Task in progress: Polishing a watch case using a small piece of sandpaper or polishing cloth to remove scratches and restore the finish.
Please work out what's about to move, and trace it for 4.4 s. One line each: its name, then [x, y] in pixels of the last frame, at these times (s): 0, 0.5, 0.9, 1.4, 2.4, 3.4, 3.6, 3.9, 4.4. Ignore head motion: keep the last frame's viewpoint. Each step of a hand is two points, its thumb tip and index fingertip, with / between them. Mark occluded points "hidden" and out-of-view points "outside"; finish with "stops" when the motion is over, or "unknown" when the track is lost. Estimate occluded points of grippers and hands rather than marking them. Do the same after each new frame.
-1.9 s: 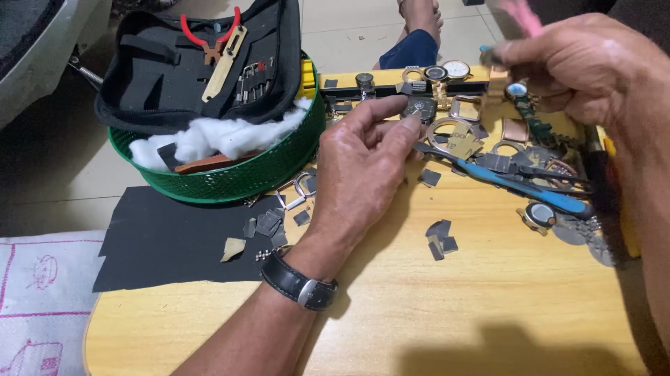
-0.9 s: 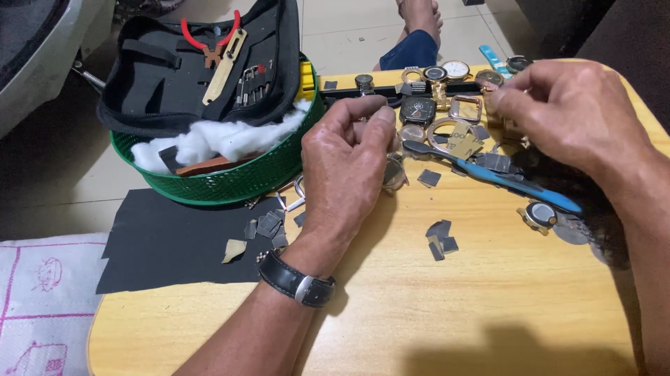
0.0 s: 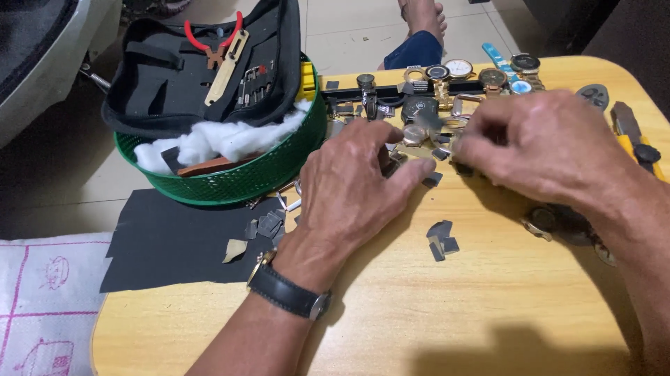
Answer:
round metal watch case: [390, 161] [389, 168] [389, 169] [391, 167] [415, 142] [416, 138] [417, 145] [421, 149] [418, 151]
small piece of sandpaper: [432, 180] [432, 180] [424, 180] [427, 138] [425, 117] [423, 120] [427, 125] [422, 129] [421, 132]
pink tweezers: [502, 131] [531, 137] [558, 143] stops
blue and black toothbrush: [467, 151] [467, 148] [444, 132] [444, 132] [444, 132] hidden hidden hidden hidden
left hand: [426, 159]/[398, 145] [415, 176]/[386, 138] [412, 178]/[382, 138] [420, 176]/[394, 137] [406, 133]/[404, 101] [426, 143]/[411, 111] [434, 151]/[428, 117] [434, 152]/[424, 139] [430, 161]/[406, 126]
right hand: [458, 142]/[473, 149] [470, 132]/[471, 127] [429, 175]/[439, 180] [434, 143]/[435, 147] [428, 122]/[418, 128] [441, 136]/[425, 136] [434, 133]/[433, 147] [436, 136]/[430, 153] [430, 138]/[426, 155]

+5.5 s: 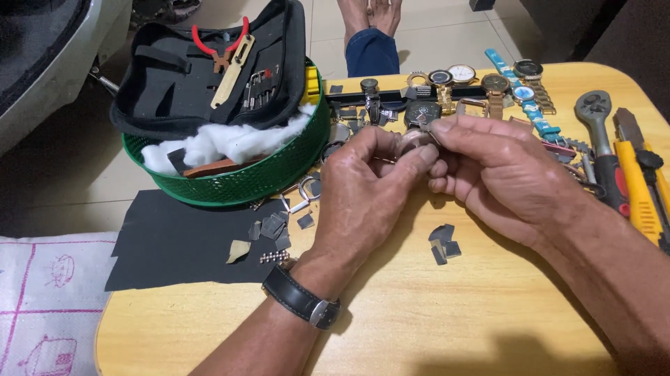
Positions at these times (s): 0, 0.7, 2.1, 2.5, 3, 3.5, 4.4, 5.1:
small piece of sandpaper: [430, 128] [427, 128] [444, 120] [429, 125] [422, 126] [423, 126] [423, 130] [439, 126]
left hand: [431, 150]/[411, 166] [431, 152]/[409, 169] [423, 150]/[401, 169] [423, 149]/[398, 172] [423, 151]/[405, 167] [421, 150]/[409, 161] [420, 154]/[406, 165] [420, 157]/[401, 168]
right hand: [435, 132]/[426, 140] [434, 129]/[426, 139] [449, 112]/[440, 114] [433, 124]/[435, 137] [429, 131]/[424, 142] [430, 134]/[429, 141] [434, 136]/[414, 127] [444, 114]/[446, 129]

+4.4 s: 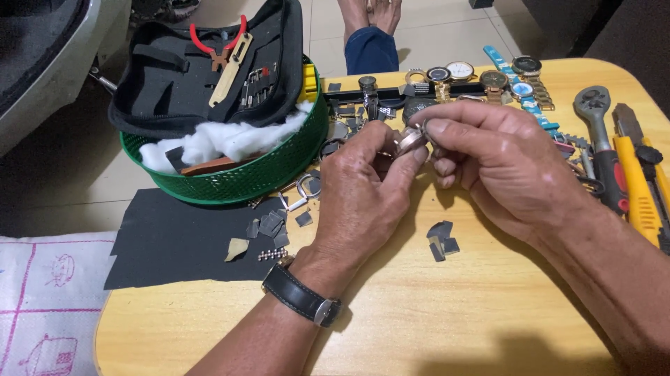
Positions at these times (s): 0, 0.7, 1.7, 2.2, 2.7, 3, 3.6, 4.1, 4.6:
round metal watch case: [410, 142] [411, 143] [409, 151] [409, 152] [405, 151] [402, 150] [395, 150] stops
small piece of sandpaper: [423, 127] [438, 123] [420, 133] [413, 137] [419, 138] [411, 139] [406, 143] [412, 140] [410, 139]
left hand: [420, 150]/[406, 162] [420, 154]/[401, 165] [406, 166]/[394, 172] [410, 166]/[396, 172] [412, 160]/[397, 169] [410, 162]/[400, 168] [404, 155]/[392, 163] stops
right hand: [434, 133]/[414, 124] [444, 111]/[446, 126] [429, 130]/[427, 105] [429, 134]/[421, 131] [423, 154]/[416, 124] [422, 140]/[419, 134] [413, 148]/[405, 133] [428, 143]/[418, 143] [426, 141]/[413, 132]

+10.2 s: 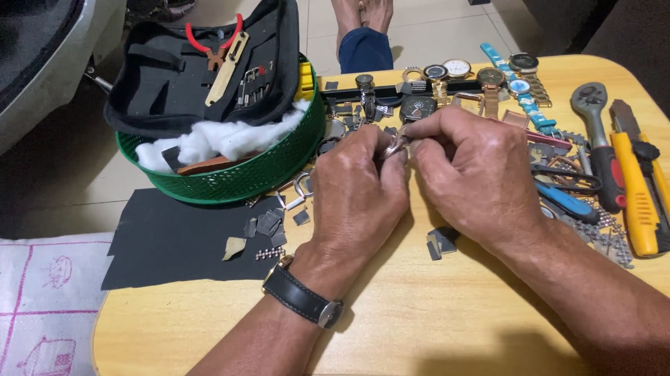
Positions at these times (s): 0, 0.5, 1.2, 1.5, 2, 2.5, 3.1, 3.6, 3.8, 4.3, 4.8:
small piece of sandpaper: [404, 139] [406, 136] [413, 125] [397, 141] [409, 133] [401, 138] [407, 152] [398, 157] [389, 150] [398, 143] [404, 136]
left hand: [396, 152]/[390, 159] [399, 154]/[392, 158] [401, 142]/[382, 151] [389, 158]/[386, 157] [401, 157]/[394, 155] [395, 156]/[393, 154] [391, 158]/[389, 156] [391, 150]/[385, 155] [380, 155]/[379, 151] [392, 152]/[388, 160] [396, 155]/[391, 158]
right hand: [423, 140]/[406, 131] [422, 136]/[406, 126] [430, 129]/[417, 119] [412, 143]/[401, 135] [418, 134]/[416, 131] [407, 138]/[407, 139] [408, 150]/[414, 132] [403, 146]/[406, 144] [394, 160]/[395, 160] [404, 146]/[410, 137] [407, 142]/[405, 124]

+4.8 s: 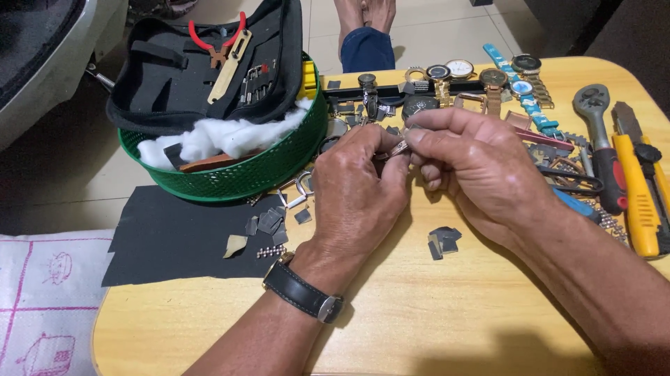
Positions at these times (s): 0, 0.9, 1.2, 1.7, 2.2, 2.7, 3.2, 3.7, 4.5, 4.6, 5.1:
small piece of sandpaper: [407, 134] [409, 138] [409, 149] [411, 141] [413, 139] [407, 141] [420, 122] [415, 130] [408, 127] [409, 127] [401, 135]
left hand: [399, 153]/[394, 156] [399, 155]/[396, 159] [398, 153]/[399, 157] [403, 156]/[402, 159] [404, 156]/[401, 159] [399, 159]/[397, 167] [403, 147]/[395, 155] [391, 142]/[400, 132] [394, 129]/[401, 134] [396, 131]/[403, 132] [389, 131]/[395, 162]
right hand: [410, 139]/[408, 122] [409, 142]/[405, 132] [408, 146]/[403, 133] [411, 142]/[407, 130] [413, 129]/[409, 130] [406, 131]/[406, 134] [436, 114]/[431, 115] [423, 120]/[432, 113] [409, 137]/[412, 124] [410, 139]/[414, 124] [407, 138]/[402, 131]

